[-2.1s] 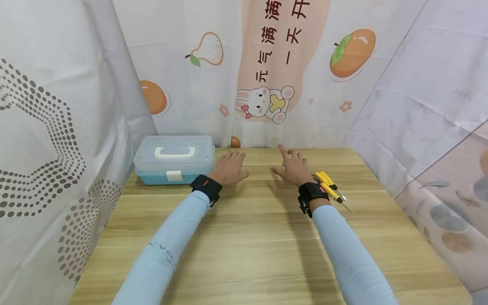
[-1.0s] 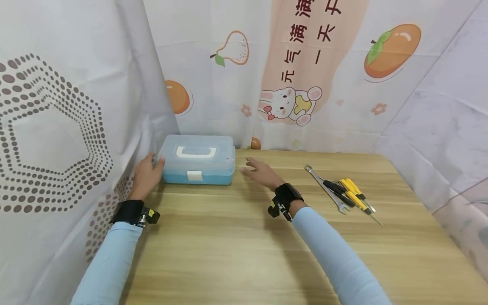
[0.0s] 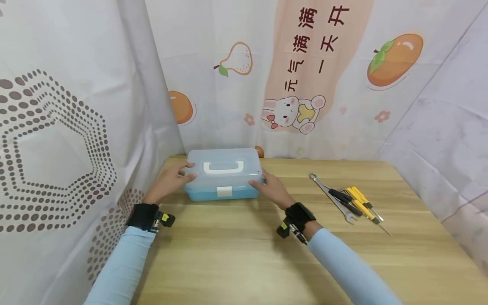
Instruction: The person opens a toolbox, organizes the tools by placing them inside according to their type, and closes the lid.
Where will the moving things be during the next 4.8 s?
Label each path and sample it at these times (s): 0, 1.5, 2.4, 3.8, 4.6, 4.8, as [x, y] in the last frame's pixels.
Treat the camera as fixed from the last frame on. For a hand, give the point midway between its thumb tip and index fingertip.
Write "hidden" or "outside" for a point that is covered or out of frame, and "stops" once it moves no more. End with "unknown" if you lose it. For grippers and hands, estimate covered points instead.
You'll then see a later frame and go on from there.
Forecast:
blue toolbox with clear lid: [223, 175] [272, 200] stops
left hand: [199, 170] [246, 200] [248, 202] stops
right hand: [258, 173] [301, 236] [276, 225] [278, 227] [280, 245] [277, 243]

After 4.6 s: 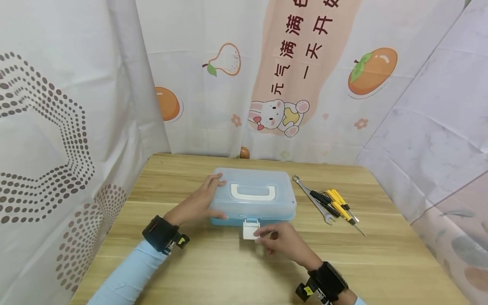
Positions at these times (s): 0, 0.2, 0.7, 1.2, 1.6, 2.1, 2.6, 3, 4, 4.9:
blue toolbox with clear lid: [252, 197] [253, 198] [252, 197] [252, 199] [252, 203] [250, 207] stops
left hand: [230, 201] [230, 201] [224, 199] [222, 201] [222, 205] [216, 197] [212, 207] [211, 219] [205, 232] [206, 223]
right hand: [259, 242] [257, 239] [276, 240] [295, 219] [295, 222] [296, 215] [305, 193] [303, 170] [286, 167] [309, 195]

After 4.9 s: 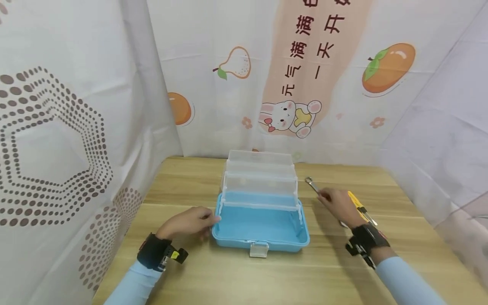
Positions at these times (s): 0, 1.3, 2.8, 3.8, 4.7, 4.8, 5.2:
silver combination wrench: [319, 192] [325, 201] [322, 196] [329, 194] stops
right hand: [323, 197] [346, 223] [345, 217] [353, 213] stops

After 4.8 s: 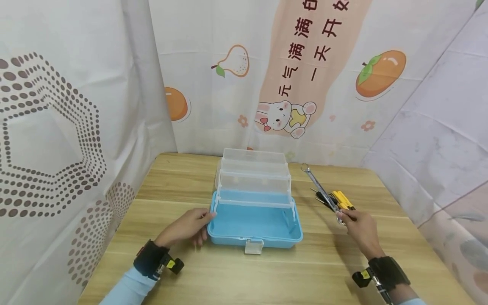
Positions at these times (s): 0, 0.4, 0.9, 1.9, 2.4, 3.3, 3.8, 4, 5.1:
silver combination wrench: [323, 192] [323, 194] [322, 194] [321, 194] [316, 194] [309, 199] [307, 200] [305, 200] [301, 204]
right hand: [345, 213] [345, 215] [344, 215] [343, 215] [340, 216] [336, 220] [335, 220] [333, 221] [329, 223]

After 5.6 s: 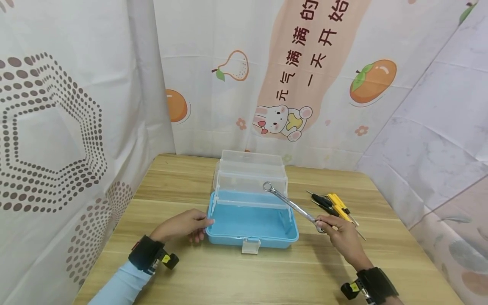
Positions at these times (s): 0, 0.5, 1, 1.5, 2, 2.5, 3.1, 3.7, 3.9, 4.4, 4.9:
silver combination wrench: [294, 206] [288, 208] [284, 209] [279, 211] [274, 212] [267, 214] [259, 219] [257, 223] [256, 226] [250, 233] [249, 236]
right hand: [321, 224] [318, 224] [314, 223] [310, 224] [305, 223] [300, 222] [292, 223] [287, 225] [287, 225] [281, 237] [284, 238]

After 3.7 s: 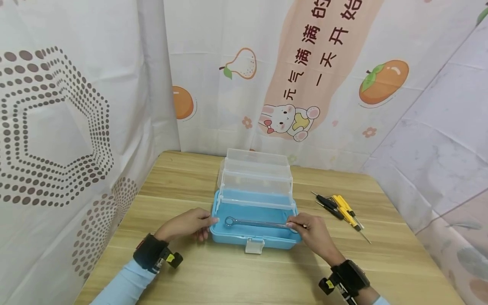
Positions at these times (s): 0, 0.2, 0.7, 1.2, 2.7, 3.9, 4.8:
silver combination wrench: [262, 224] [261, 227] [255, 234] stops
right hand: [292, 226] [292, 226] [285, 238] [288, 239] [370, 241] [371, 231] [366, 230]

